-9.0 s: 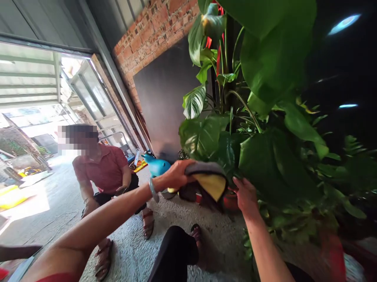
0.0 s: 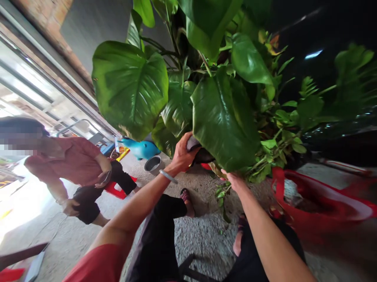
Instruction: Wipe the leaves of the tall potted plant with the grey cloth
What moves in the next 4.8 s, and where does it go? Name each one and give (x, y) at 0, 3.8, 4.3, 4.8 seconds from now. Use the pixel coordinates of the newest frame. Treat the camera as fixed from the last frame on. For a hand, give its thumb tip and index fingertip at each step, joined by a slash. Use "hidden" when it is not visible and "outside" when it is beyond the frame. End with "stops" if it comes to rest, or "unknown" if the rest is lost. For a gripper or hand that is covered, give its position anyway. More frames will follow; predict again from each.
grey and yellow cloth: (197, 149) (194, 119) (194, 145) (192, 201)
left hand: (199, 148)/(197, 136) (183, 136)/(182, 124) (176, 150)/(175, 137) (189, 191)/(196, 187)
right hand: (223, 161)/(223, 162) (218, 172)/(218, 171) stops

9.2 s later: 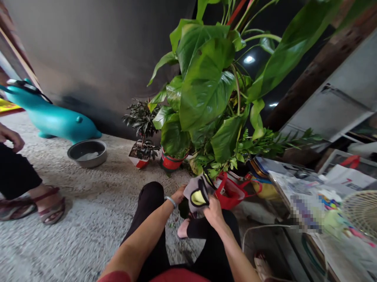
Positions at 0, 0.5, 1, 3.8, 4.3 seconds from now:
grey and yellow cloth: (197, 194) (199, 184) (218, 198) (289, 149) (291, 157)
left hand: (196, 189)/(193, 190) (194, 186)/(194, 189) (189, 180)/(189, 180) (217, 149)/(213, 150) (212, 147)/(209, 150)
right hand: (203, 204)/(200, 197) (201, 192)/(203, 187) (235, 191)/(229, 189) (290, 156)/(281, 156) (290, 160)/(281, 163)

